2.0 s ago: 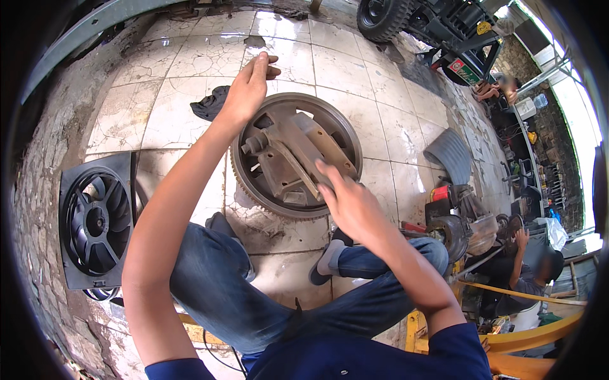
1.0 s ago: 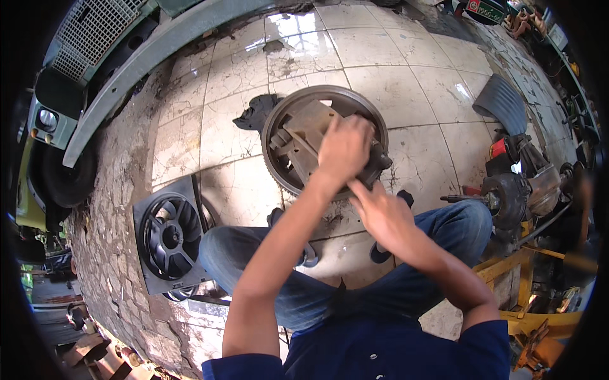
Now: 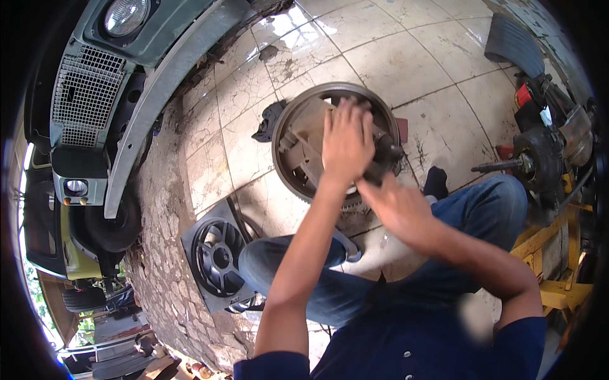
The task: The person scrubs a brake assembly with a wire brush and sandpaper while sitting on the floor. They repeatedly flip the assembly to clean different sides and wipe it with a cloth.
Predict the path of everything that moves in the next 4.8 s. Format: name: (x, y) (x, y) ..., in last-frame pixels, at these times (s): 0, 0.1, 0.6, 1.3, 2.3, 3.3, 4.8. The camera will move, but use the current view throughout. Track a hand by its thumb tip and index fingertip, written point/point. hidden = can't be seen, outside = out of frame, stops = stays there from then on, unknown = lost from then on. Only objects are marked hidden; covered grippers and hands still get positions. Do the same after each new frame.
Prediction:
wooden-handled wire brush: (360, 157) (336, 126) (375, 161) (351, 158) (337, 140) (334, 131) (336, 153)
left hand: (358, 106)/(352, 96) (344, 84)/(336, 77) (393, 127)/(383, 104) (364, 115)/(356, 101) (347, 89)/(342, 85) (347, 93)/(343, 95) (348, 108)/(347, 105)
right hand: (363, 187)/(354, 170) (352, 157)/(338, 142) (379, 206)/(377, 185) (352, 198)/(350, 180) (359, 173)/(347, 154) (353, 179)/(346, 158) (356, 189)/(343, 166)

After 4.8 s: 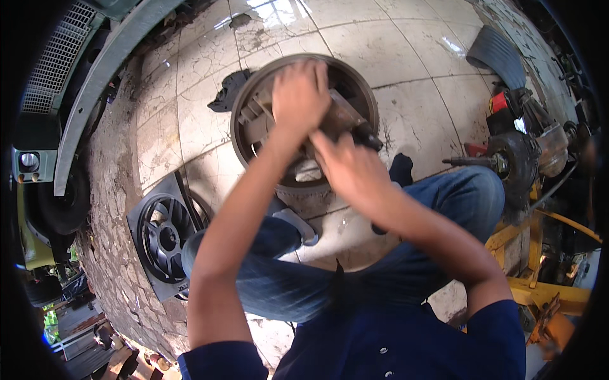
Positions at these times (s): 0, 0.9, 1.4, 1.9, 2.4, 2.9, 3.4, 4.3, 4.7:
wooden-handled wire brush: (309, 123) (325, 133) (336, 131) (314, 110) (345, 150) (294, 115) (332, 151) (359, 101) (355, 93)
left hand: (330, 78)/(327, 75) (328, 86)/(323, 79) (344, 82)/(340, 78) (330, 71)/(323, 72) (352, 86)/(347, 80) (306, 73)/(303, 75) (340, 89)/(336, 82) (370, 59)/(361, 52) (269, 95)/(269, 87)
right hand: (328, 164)/(316, 139) (319, 162)/(318, 143) (337, 159)/(334, 135) (326, 157)/(319, 133) (342, 176)/(340, 154) (312, 147)/(304, 125) (335, 171)/(328, 150) (363, 122)/(364, 99) (376, 117)/(373, 91)

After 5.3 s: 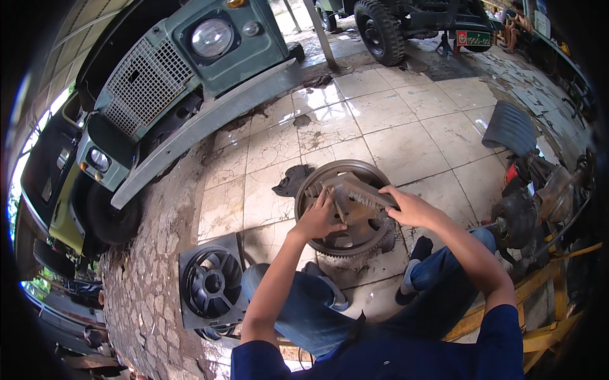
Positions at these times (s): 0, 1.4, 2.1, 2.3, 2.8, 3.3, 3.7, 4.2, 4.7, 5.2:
wooden-handled wire brush: (367, 193) (364, 171) (340, 193) (358, 170) (373, 168) (353, 196) (375, 172) (356, 177) (368, 192) (380, 183)
rusty metal brake assembly bracket: (346, 204) (346, 192) (338, 203) (348, 196) (351, 197) (339, 208) (352, 208) (355, 214) (353, 213) (349, 213)
left hand: (343, 230)/(333, 190) (342, 217)/(331, 211) (341, 231)/(328, 211) (345, 225)/(332, 205) (325, 219)/(321, 205) (317, 207)/(316, 189) (328, 205)/(327, 178) (322, 202)/(322, 180) (323, 200)/(323, 175) (331, 209)/(331, 187)
right hand: (385, 209)/(382, 190) (366, 190)/(364, 172) (359, 198)/(355, 181) (359, 185)/(357, 170) (370, 182)/(369, 171) (376, 200)/(372, 180) (377, 188)/(374, 171) (371, 187)/(368, 172) (390, 199)/(381, 179) (397, 202)/(390, 183)

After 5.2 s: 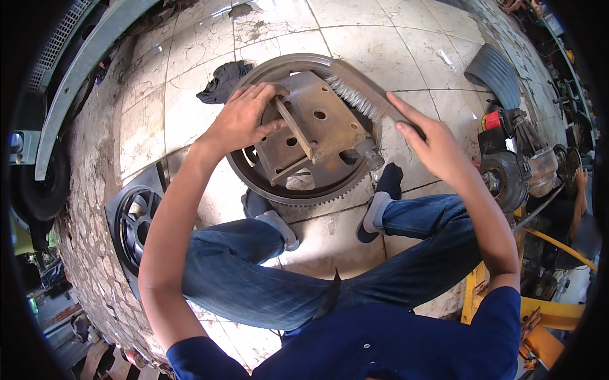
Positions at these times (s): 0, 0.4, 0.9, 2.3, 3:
wooden-handled wire brush: (367, 94) (350, 114) (363, 98) (362, 111) (369, 115)
left hand: (280, 124)/(280, 91) (275, 119)/(274, 91) (249, 108)/(264, 84) (256, 128)/(263, 113) (260, 132)/(265, 112)
right hand: (392, 130)/(383, 97) (387, 131)/(376, 95) (393, 124)/(384, 87) (388, 156)/(374, 113) (399, 155)/(386, 110)

